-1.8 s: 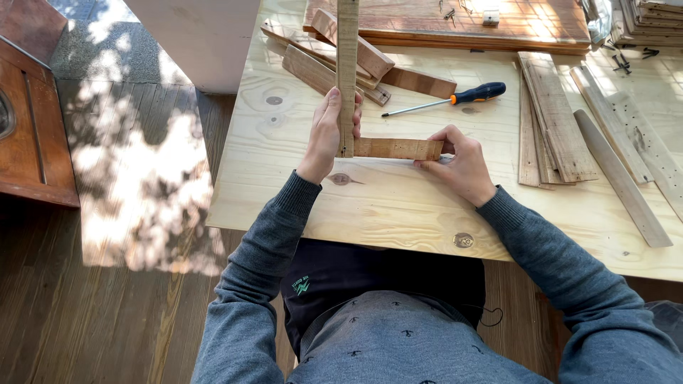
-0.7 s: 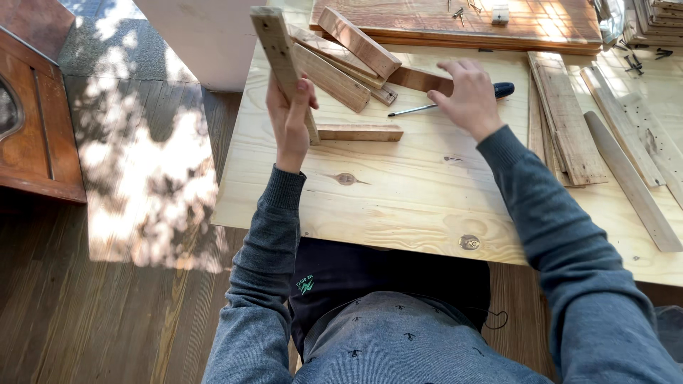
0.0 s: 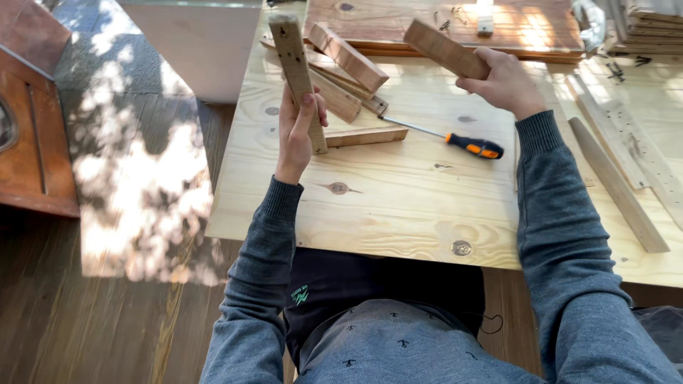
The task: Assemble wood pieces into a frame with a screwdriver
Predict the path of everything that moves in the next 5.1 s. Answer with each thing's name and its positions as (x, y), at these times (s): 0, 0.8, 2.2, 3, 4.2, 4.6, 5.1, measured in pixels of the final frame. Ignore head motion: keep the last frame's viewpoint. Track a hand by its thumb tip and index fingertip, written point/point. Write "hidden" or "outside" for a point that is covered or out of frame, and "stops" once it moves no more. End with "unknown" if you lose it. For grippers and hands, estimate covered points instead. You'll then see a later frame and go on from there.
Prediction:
pale wooden slat with attached block (L-shaped frame): (300, 85) (305, 88) (371, 114) (369, 109) (333, 126) (337, 126) (338, 125)
reddish-brown wooden block: (446, 51) (446, 104) (448, 148) (418, 175) (400, 190) stops
left hand: (308, 93)/(314, 78) (314, 95)/(325, 90) (402, 124)/(378, 105) (392, 119)/(384, 103) (383, 147)/(388, 129) (403, 151)/(403, 141) (416, 183)/(400, 163)
right hand: (460, 87)/(471, 75) (453, 118)/(443, 92) (503, 75)/(459, 86) (446, 109)/(425, 117) (425, 144)/(419, 137) (434, 127)/(430, 120) (440, 29)/(456, 31)

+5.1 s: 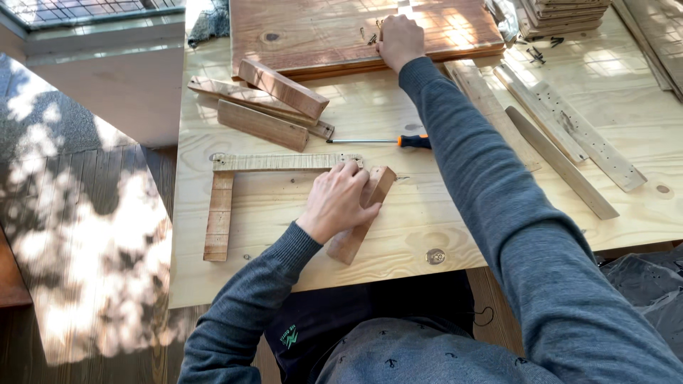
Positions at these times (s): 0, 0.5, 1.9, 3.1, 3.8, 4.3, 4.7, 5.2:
black and orange screwdriver: (406, 141) (406, 141) (406, 145) (383, 98) (383, 105) (384, 105) (382, 111) (376, 111)
left hand: (378, 204)/(359, 188) (343, 173)/(339, 149) (359, 161)/(360, 158) (358, 162)/(355, 160) stops
right hand: (370, 44)/(386, 44) (376, 104)/(362, 83) (424, 155)/(416, 122) (389, 56)/(396, 27) (382, 72)/(401, 33) (373, 79)/(402, 35) (388, 86)/(386, 35) (392, 83)/(385, 52)

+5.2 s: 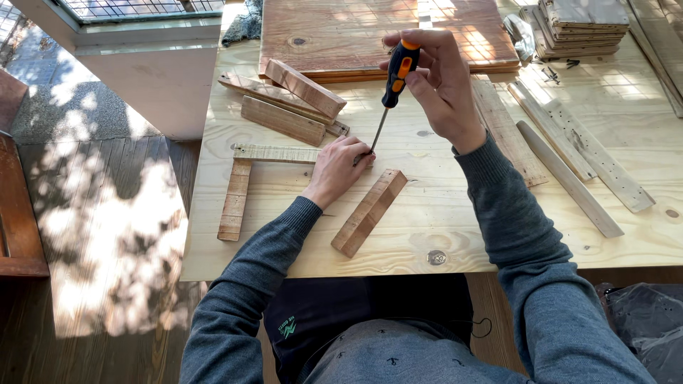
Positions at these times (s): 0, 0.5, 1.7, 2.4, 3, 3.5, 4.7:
left hand: (373, 155)/(368, 156) (372, 155)/(368, 155) (363, 173)/(362, 156) (360, 178)/(363, 158) stops
right hand: (408, 73)/(404, 43) (388, 74)/(408, 42) (384, 82)/(406, 50) (395, 73)/(405, 44) (412, 77)/(391, 42) (399, 77)/(394, 46) (389, 84)/(399, 50)

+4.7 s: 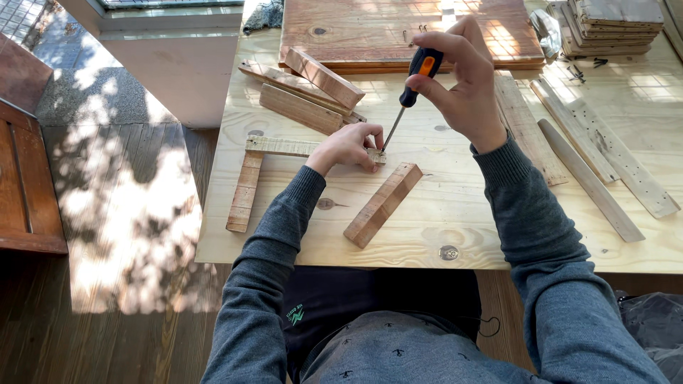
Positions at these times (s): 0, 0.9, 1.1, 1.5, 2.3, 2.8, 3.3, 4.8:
pale wooden slat with attached block (L-shaped frame): (306, 148) (313, 145) (313, 137) (306, 131) (305, 132) (298, 131) (295, 131) (325, 137)
reddish-brown wooden block: (383, 205) (383, 205) (383, 202) (373, 197) (345, 184) (355, 194) (354, 195) (363, 185)
black and orange screwdriver: (410, 95) (429, 138) (423, 156) (415, 153) (432, 157) (424, 166) (421, 169) (430, 160)
small dark screw: (382, 153) (384, 142) (387, 131) (379, 114) (381, 116) (374, 112) (372, 110) (382, 120)
left hand: (373, 172)/(377, 151) (377, 163)/(381, 144) (387, 151)/(388, 128) (385, 139)/(385, 108) (379, 130)/(391, 111) (373, 126)/(388, 111) (372, 124)/(387, 107) (381, 136)/(383, 119)
right hand: (408, 74)/(420, 41) (421, 158)/(406, 125) (420, 184)/(399, 156) (413, 184)/(401, 158) (392, 148)/(384, 121) (387, 134)/(383, 122) (391, 130)/(389, 123) (395, 133)/(395, 124)

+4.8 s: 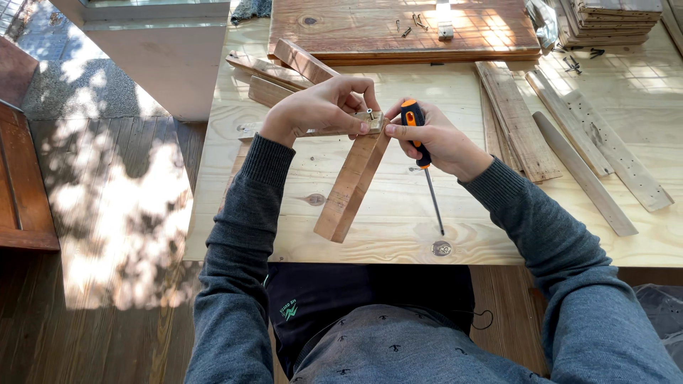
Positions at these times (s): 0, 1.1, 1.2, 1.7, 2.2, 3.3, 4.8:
pale wooden slat with attached block (L-shaped frame): (314, 132) (311, 143) (311, 144) (313, 142) (306, 140) (313, 145) (292, 113)
reddish-brown wooden block: (353, 181) (363, 193) (362, 194) (362, 193) (363, 194) (363, 194) (352, 172)
black and orange screwdriver: (422, 156) (426, 88) (427, 90) (426, 95) (406, 95) (450, 106) (427, 146)
small dark screw: (371, 114) (385, 154) (384, 156) (388, 154) (387, 155) (391, 149) (359, 94)
left hand: (371, 132)/(372, 113) (389, 167)/(384, 155) (388, 167)/(383, 157) (389, 167)/(386, 154) (388, 169)/(397, 160) (386, 168)/(398, 149) (364, 109)/(366, 89)
right hand: (385, 127)/(386, 119) (474, 13)/(444, 54) (462, 16)/(446, 37) (483, 14)/(446, 53) (433, 40)/(406, 43) (485, 53)/(503, 40) (394, 130)/(394, 118)

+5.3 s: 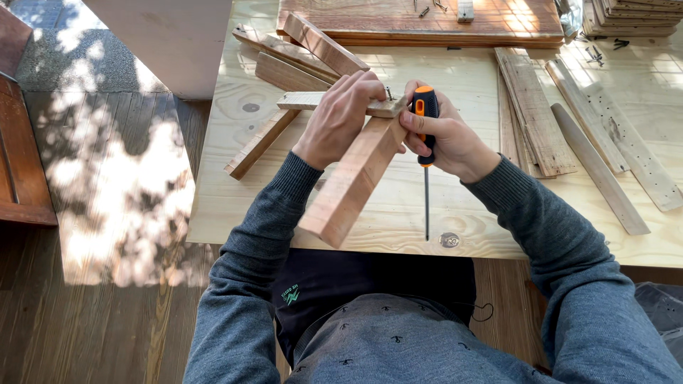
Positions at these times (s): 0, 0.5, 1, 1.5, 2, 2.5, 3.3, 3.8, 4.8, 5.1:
pale wooden slat with attached block (L-shaped frame): (316, 101) (309, 101) (309, 101) (331, 101) (351, 101) (336, 95) (282, 127) (275, 146) (300, 180) (299, 182)
reddish-brown wooden block: (353, 179) (344, 178) (340, 176) (373, 182) (407, 171) (405, 154) (384, 122) (385, 125) (396, 122) (397, 122)
black and orange screwdriver: (426, 155) (419, 161) (419, 166) (434, 153) (455, 130) (464, 113) (441, 92) (432, 90) (440, 124) (439, 131)
small dark screw: (390, 94) (378, 93) (382, 92) (396, 93) (402, 80) (406, 67) (401, 106) (403, 107) (408, 155) (407, 156)
left hand: (394, 120)/(384, 98) (361, 92)/(368, 93) (406, 122)/(377, 97) (395, 102)/(396, 89) (396, 92)/(419, 77) (402, 95)/(427, 82) (380, 103)/(386, 82) (375, 109)/(396, 70) (382, 150)/(380, 141) (382, 155)/(392, 124)
right hand: (399, 118)/(403, 106) (398, 117)/(409, 109) (399, 120)/(409, 114) (413, 115)/(415, 102) (421, 101)/(425, 90) (423, 84)/(440, 61) (404, 98)/(413, 76) (389, 103)/(404, 68) (400, 127)/(399, 107) (403, 127)/(400, 113)

